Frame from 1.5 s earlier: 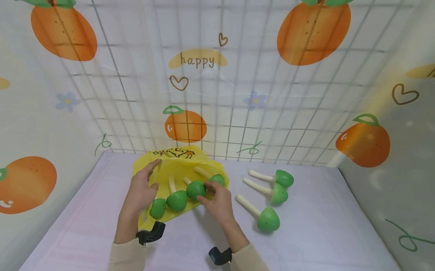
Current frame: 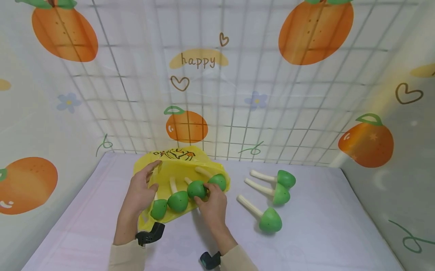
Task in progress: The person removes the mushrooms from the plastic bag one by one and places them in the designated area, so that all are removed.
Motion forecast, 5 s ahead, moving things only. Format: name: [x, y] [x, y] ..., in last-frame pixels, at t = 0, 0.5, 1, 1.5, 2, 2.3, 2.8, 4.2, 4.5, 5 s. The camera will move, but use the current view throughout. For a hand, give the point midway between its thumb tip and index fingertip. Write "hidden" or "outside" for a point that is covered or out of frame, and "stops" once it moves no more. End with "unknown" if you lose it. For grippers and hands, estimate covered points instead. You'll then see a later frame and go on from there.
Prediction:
green-capped toy mushroom: [196, 189] [197, 189] [201, 188] [205, 186] [213, 182] [228, 174] [267, 167] [309, 187] [306, 190] [301, 191]
right hand: [214, 188] [215, 188] [221, 188] [226, 186] [235, 182] [249, 176] [287, 171] [328, 189] [325, 192] [317, 192]

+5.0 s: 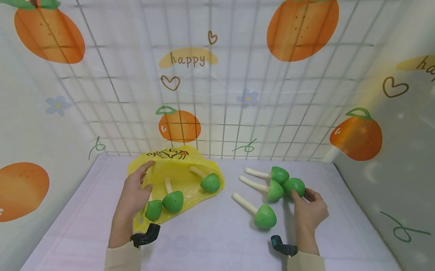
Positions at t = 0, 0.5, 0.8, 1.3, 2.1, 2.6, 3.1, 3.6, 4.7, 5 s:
right hand: [310, 187] [310, 186] [313, 185] [312, 177] [263, 168] [232, 172] [210, 179] [198, 189] [190, 195] [193, 194]

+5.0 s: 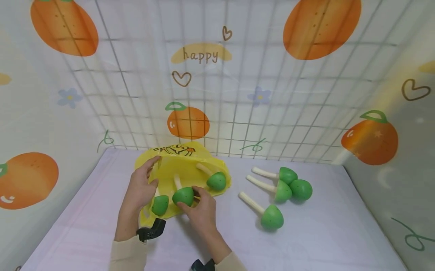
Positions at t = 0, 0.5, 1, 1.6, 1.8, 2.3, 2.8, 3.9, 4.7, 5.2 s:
green-capped toy mushroom: [182, 193] [189, 189] [193, 186] [215, 175] [235, 168] [281, 166] [312, 176] [326, 196] [326, 200] [324, 199]
right hand: [200, 192] [207, 187] [211, 184] [232, 174] [251, 169] [295, 166] [325, 176] [341, 196] stops

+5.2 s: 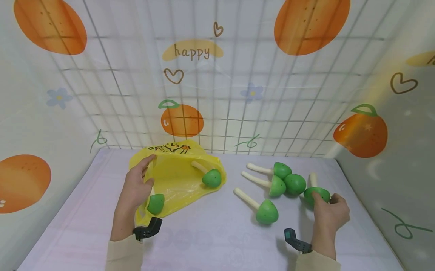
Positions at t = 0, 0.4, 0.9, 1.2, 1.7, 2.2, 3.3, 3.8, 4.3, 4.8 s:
right hand: [336, 190] [335, 178] [304, 164] [281, 161] [243, 167] [231, 174] [229, 177] [227, 177] [221, 177] [219, 177]

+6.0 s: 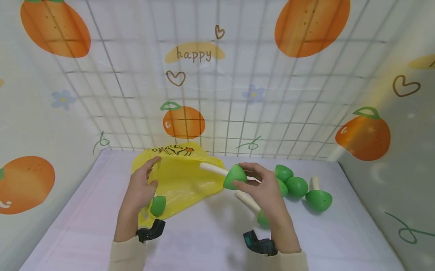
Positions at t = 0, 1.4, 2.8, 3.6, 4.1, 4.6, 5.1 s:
green-capped toy mushroom: [231, 176] [283, 193] [288, 206] [286, 210] stops
right hand: [249, 172] [299, 187] [303, 199] [302, 196] [300, 184] [275, 174] [247, 173]

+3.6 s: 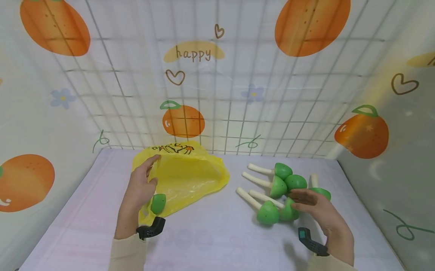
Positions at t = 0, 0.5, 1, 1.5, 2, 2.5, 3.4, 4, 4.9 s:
green-capped toy mushroom: [158, 202] [158, 202] [158, 202] [158, 202] [158, 202] [158, 202] [157, 201] [158, 200] [174, 188]
right hand: [300, 194] [299, 182] [274, 173] [246, 172] [211, 177] [186, 187] [172, 198] [172, 198] [190, 188]

